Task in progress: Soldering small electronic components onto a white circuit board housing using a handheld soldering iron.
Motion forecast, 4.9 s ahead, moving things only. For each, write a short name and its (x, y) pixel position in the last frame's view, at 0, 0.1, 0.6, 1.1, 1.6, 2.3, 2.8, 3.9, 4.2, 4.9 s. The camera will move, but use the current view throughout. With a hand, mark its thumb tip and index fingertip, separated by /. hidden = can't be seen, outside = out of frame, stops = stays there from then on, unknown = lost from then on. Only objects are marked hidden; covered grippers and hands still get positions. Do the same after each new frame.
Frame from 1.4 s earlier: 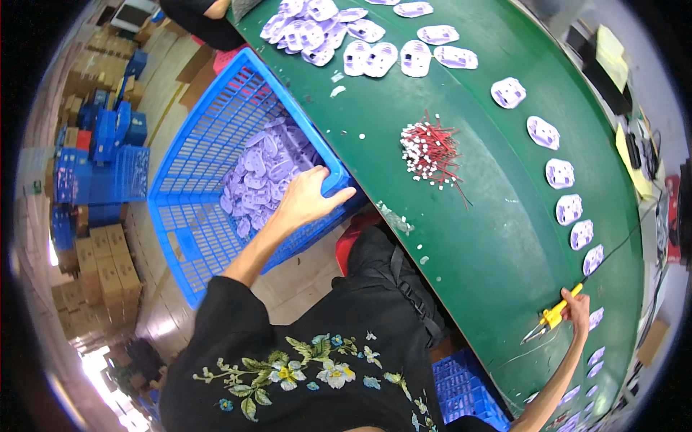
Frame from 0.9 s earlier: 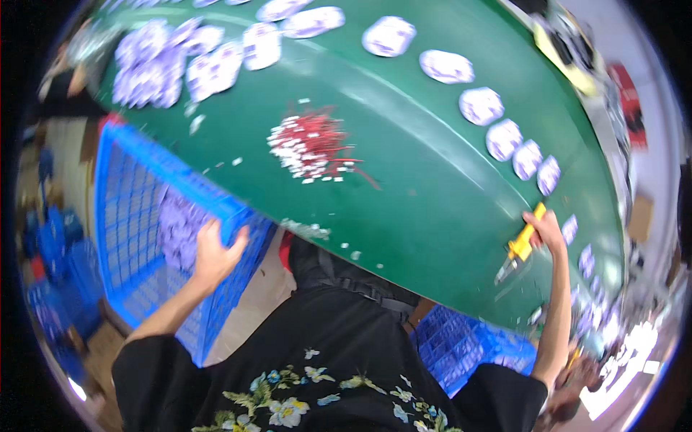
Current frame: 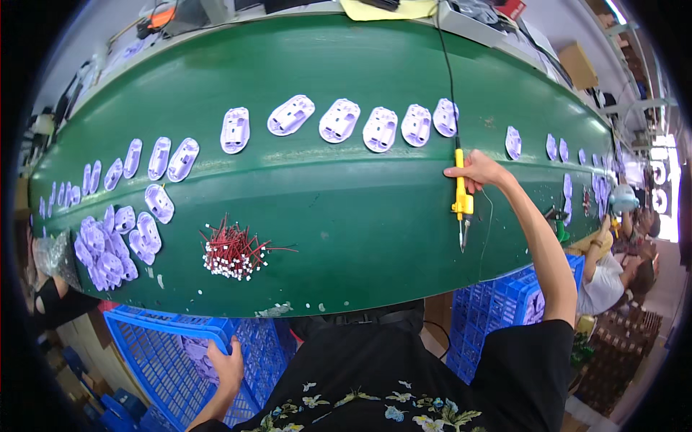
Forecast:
yellow soldering iron: (462, 197) (458, 196) (456, 196) (457, 192) (459, 226) (466, 218) (471, 228) (471, 224) (470, 224) (461, 231)
right hand: (444, 171)/(463, 183) (441, 171)/(461, 184) (438, 167)/(462, 184) (444, 173)/(462, 183) (446, 212)/(463, 219) (453, 200)/(466, 206) (460, 213)/(471, 217) (459, 209)/(470, 209) (457, 210)/(468, 210) (451, 197)/(475, 200)

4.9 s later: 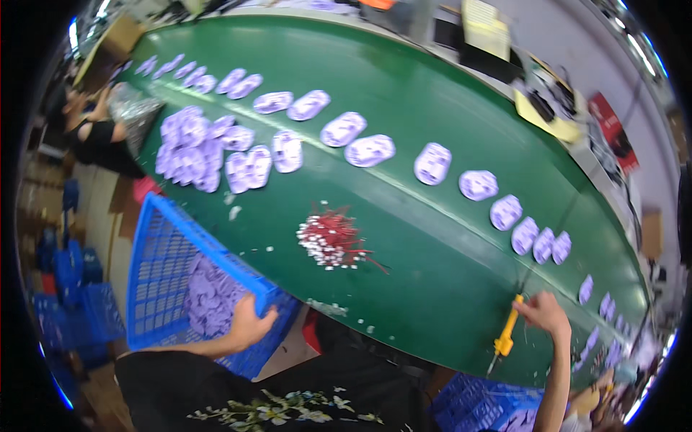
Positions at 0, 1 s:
right hand: (516, 306)/(530, 318) (547, 118)/(568, 112)

